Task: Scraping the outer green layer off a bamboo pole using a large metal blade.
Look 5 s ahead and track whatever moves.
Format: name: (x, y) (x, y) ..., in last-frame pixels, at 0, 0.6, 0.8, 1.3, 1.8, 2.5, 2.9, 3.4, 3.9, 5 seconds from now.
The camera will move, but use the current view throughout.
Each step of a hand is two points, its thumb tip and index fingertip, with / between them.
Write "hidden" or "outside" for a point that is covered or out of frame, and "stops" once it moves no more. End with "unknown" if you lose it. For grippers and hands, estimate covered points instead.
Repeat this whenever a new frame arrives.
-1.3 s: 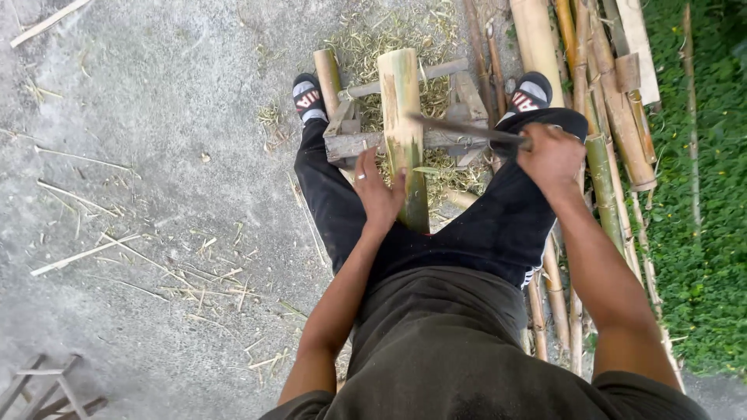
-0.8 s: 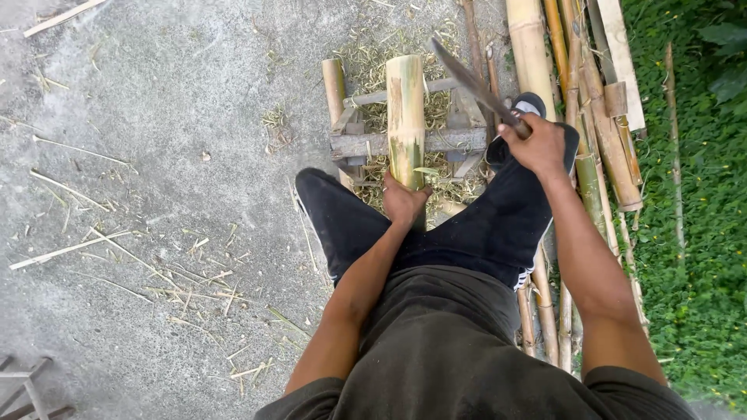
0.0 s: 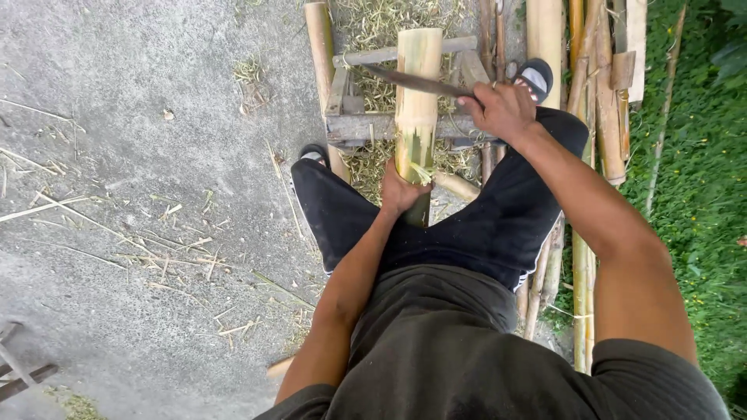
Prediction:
large metal machete blade: (427, 85) (439, 168) (584, 53) (571, 81) (552, 50) (432, 23) (436, 24) (435, 22) (425, 73) (430, 14)
partly scraped green bamboo pole: (416, 126) (413, 125) (412, 132) (413, 126) (412, 104) (418, 117) (413, 101) stops
left hand: (433, 185)/(402, 154) (430, 188)/(406, 156) (426, 195)/(415, 163) (436, 179)/(389, 158) (431, 161)/(382, 138) (421, 129)/(390, 109) (415, 27)/(394, 20) (416, 21)/(379, 19) (408, 75)/(376, 76) (412, 14)/(377, 9)
right hand: (459, 95)/(482, 98) (467, 165)/(478, 157) (571, 103)/(565, 118) (545, 125)/(556, 132) (537, 108)/(557, 102) (478, 58)/(481, 42) (474, 50)/(488, 35) (479, 42)/(486, 34) (469, 79)/(474, 69) (477, 25)/(481, 17)

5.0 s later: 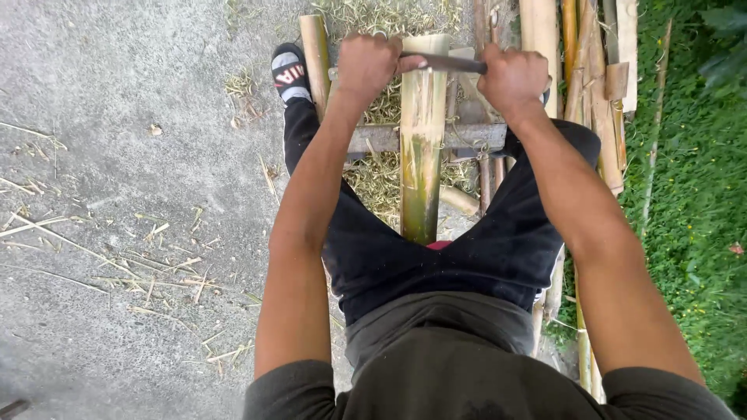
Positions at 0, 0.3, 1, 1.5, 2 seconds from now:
large metal machete blade: (441, 62) (440, 101) (435, 158) (443, 52) (439, 109)
left hand: (424, 65)/(385, 57) (421, 106)/(382, 104) (421, 166)/(388, 158) (431, 54)/(389, 51) (426, 117)/(387, 114)
right hand: (489, 71)/(493, 64) (482, 111)/(487, 107) (477, 166)/(481, 153) (483, 66)/(490, 55) (477, 120)/(484, 110)

